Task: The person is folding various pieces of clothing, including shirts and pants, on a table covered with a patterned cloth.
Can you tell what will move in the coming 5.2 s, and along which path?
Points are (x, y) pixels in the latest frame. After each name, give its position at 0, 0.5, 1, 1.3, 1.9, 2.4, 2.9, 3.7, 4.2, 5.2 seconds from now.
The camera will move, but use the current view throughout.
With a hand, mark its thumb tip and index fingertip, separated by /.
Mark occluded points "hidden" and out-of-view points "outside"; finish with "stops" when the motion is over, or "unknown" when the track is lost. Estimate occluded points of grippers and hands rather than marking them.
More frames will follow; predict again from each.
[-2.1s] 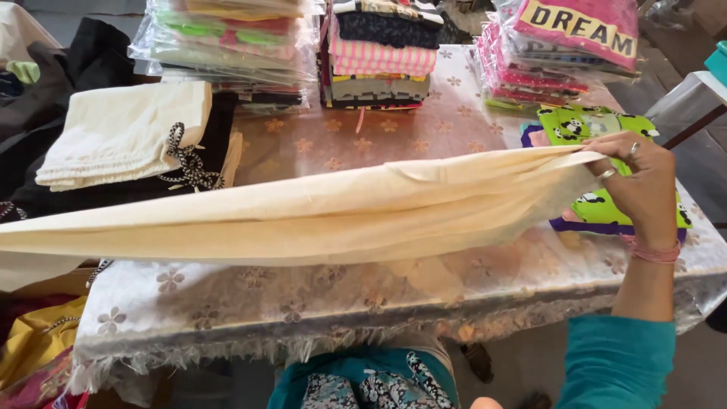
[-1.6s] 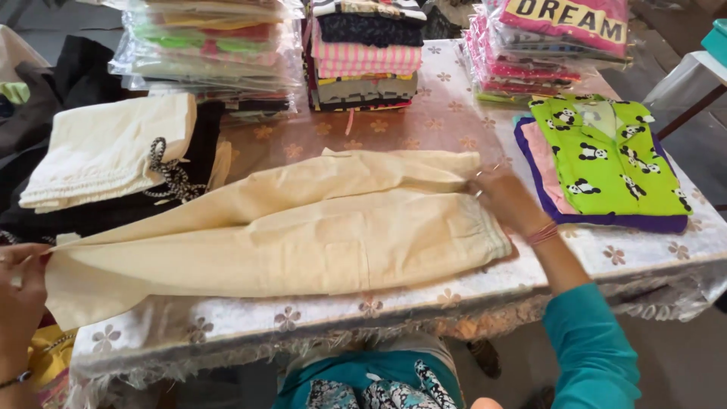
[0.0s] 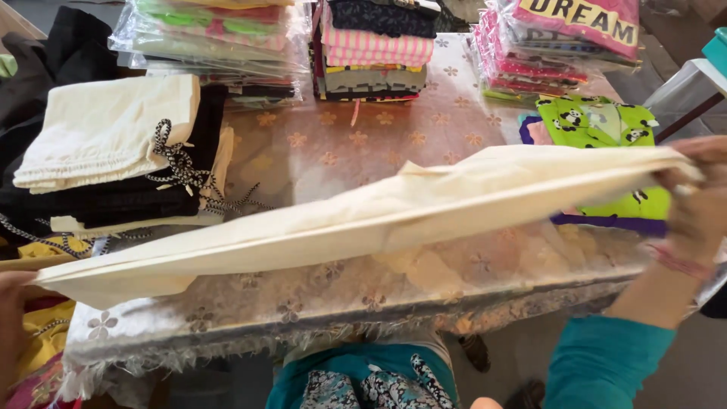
cream cargo pants: (363, 216) (363, 157) (336, 217) (340, 215) (343, 233) (349, 234) (349, 251) (346, 240) (344, 239) (305, 246)
right hand: (658, 165)/(668, 152) (644, 108)/(647, 90) (523, 210)/(514, 193) (507, 223)/(498, 203) (442, 164)/(435, 150) (486, 145)/(488, 146) (498, 147)/(495, 154) (416, 169)/(426, 160) (389, 172)/(390, 165) (448, 229)/(449, 215)

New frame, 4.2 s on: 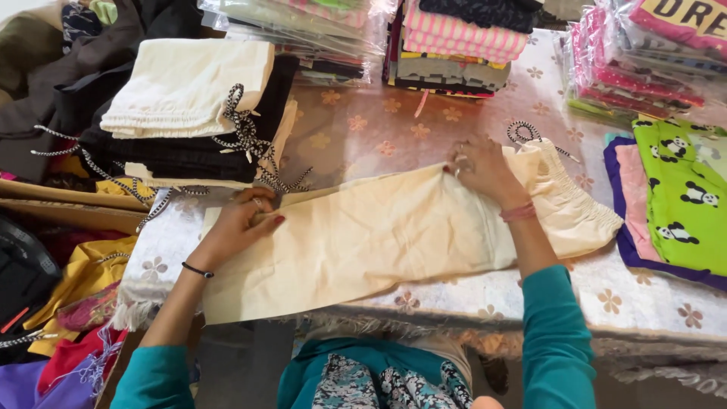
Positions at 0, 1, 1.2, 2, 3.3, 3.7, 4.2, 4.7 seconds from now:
cream cargo pants: (392, 233) (356, 237) (311, 193) (392, 250) (364, 229) (366, 224) (368, 214) (377, 209)
left hand: (279, 219)/(268, 216) (83, 166)/(77, 168) unknown
right hand: (450, 170)/(452, 163) (506, 243)/(510, 227) (553, 203)/(553, 191) outside (415, 209)/(425, 171) (508, 168)/(528, 140) (452, 176)/(464, 144) (297, 232)/(308, 184)

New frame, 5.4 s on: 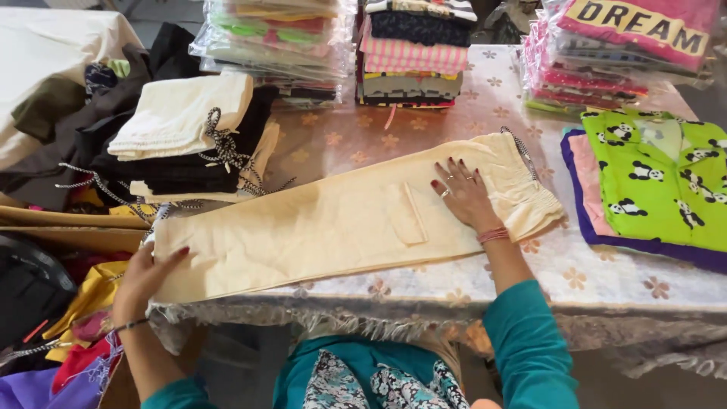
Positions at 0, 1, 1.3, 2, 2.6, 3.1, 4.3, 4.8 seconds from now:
cream cargo pants: (358, 222) (431, 208) (433, 204) (427, 208) (423, 206) (414, 200) (413, 196) (355, 203)
left hand: (182, 249)/(172, 245) (376, 226)/(359, 191) (363, 214)/(333, 181) (334, 264)/(334, 247) (318, 196)/(292, 196) (305, 154)/(300, 134) (379, 179)/(353, 153) (311, 146)/(335, 146)
right hand: (433, 188)/(437, 164) (415, 201)/(424, 166) (402, 207)/(397, 181) (399, 208)/(399, 175) (398, 207)/(397, 175) (394, 194)/(395, 164) (512, 182)/(527, 180) (394, 192)/(365, 168)

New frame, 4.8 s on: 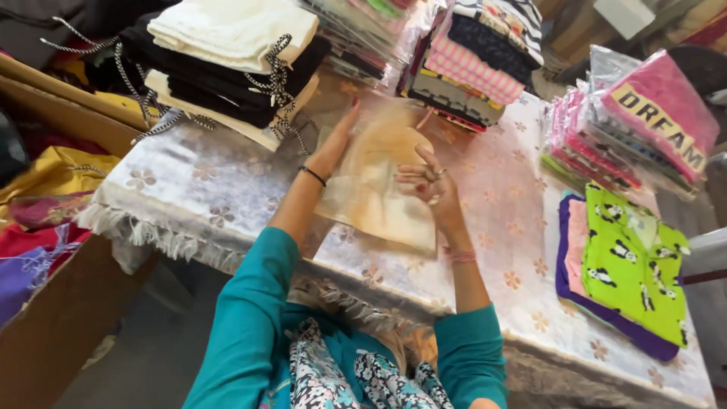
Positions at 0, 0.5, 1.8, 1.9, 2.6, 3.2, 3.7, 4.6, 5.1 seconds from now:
cream cargo pants: (381, 182) (372, 171) outside outside (250, 11) (251, 9) (261, 25) stops
yellow garment: (57, 176) (57, 176) (57, 176) (57, 176) (57, 176) (57, 176) (57, 176) (89, 177) (74, 174)
left hand: (356, 111)/(373, 121) (338, 139)/(319, 121) unknown
right hand: (435, 184)/(411, 151) (370, 216)/(374, 177) (442, 183)/(457, 162) (442, 185)/(456, 164) (438, 184)/(450, 164) (444, 184)/(454, 164) (444, 184)/(453, 163) (441, 189)/(451, 170) (441, 189)/(454, 170)

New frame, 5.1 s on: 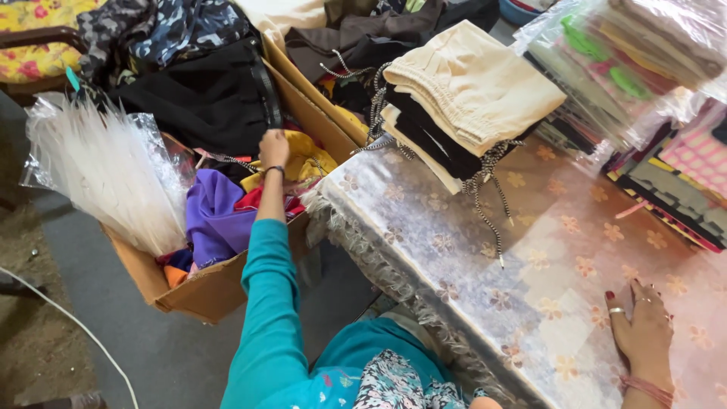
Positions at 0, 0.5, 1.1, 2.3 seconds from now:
yellow garment: (298, 159) (405, 189) (546, 259) (666, 299)
left hand: (284, 137)/(283, 138) (535, 248)/(547, 244) (623, 338)/(658, 290) (549, 238)/(573, 228)
right hand: (610, 297)/(637, 283) (601, 315)/(634, 290) outside outside

